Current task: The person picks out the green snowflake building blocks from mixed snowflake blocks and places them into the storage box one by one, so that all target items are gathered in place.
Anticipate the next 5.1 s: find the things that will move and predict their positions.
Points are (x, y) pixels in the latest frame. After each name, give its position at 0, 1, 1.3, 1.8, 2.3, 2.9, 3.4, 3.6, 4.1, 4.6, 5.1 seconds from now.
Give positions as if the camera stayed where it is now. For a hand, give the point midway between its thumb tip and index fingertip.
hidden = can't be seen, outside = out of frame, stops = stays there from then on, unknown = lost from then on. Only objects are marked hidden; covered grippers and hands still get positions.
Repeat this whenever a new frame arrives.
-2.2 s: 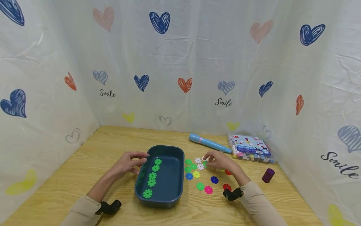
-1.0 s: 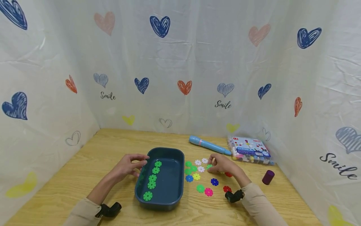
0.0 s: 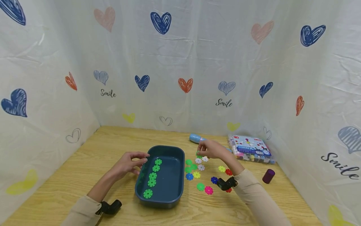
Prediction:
green snowflake block: (200, 155) (174, 154) (171, 156) (168, 158) (169, 162) stops
green snowflake block: (201, 186) (201, 186) (201, 186) (201, 186) (201, 186) (201, 186) (201, 186) (200, 187) (200, 185) (199, 184) (198, 179)
right hand: (196, 156) (172, 153) (170, 155) (166, 157) (172, 152) (194, 168) (199, 188) (199, 189) (199, 189) (199, 186) (198, 178)

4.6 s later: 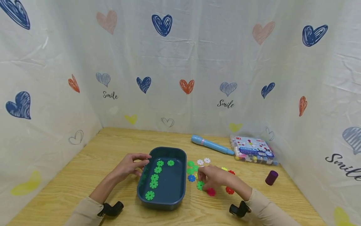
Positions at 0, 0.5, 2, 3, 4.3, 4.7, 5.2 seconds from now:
green snowflake block: (201, 185) (200, 180) (173, 159) (169, 166) (169, 170) stops
right hand: (201, 187) (200, 180) (172, 159) (168, 165) (192, 165) (193, 168) (193, 169)

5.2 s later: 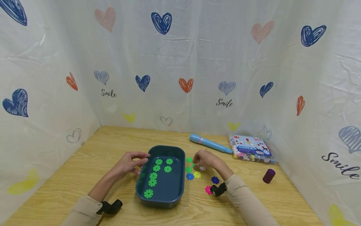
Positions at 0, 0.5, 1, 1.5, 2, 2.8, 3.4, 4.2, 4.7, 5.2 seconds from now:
green snowflake block: (194, 166) (195, 165) (196, 162) (192, 154) (179, 154) (166, 170) (167, 175) stops
right hand: (192, 167) (193, 167) (195, 160) (191, 152) (177, 153) (163, 169) (164, 169) (185, 159) (186, 165) (185, 170)

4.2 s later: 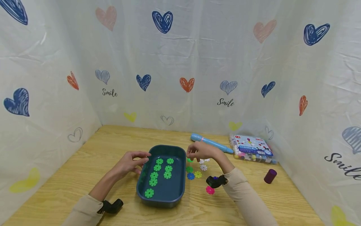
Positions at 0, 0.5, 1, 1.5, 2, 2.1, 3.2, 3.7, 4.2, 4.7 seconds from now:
green snowflake block: (190, 169) (190, 169) (190, 169) (190, 169) (191, 168) (192, 169) (188, 157) (171, 166) (167, 177) (166, 181)
right hand: (186, 159) (187, 165) (186, 170) (187, 171) (188, 171) (189, 170) (187, 155) (170, 165) (164, 175) (164, 179)

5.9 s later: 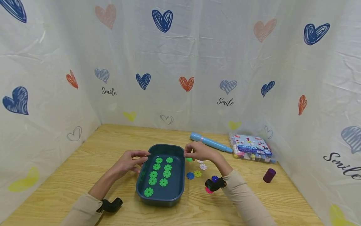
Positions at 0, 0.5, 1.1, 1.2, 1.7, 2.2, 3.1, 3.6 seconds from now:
green snowflake block: (190, 159) (190, 159) (190, 157) (190, 157) (190, 157) (192, 160) (180, 156) (170, 168)
right hand: (183, 158) (186, 157) (185, 159) (185, 159) (186, 160) (189, 159) (176, 155) (167, 167)

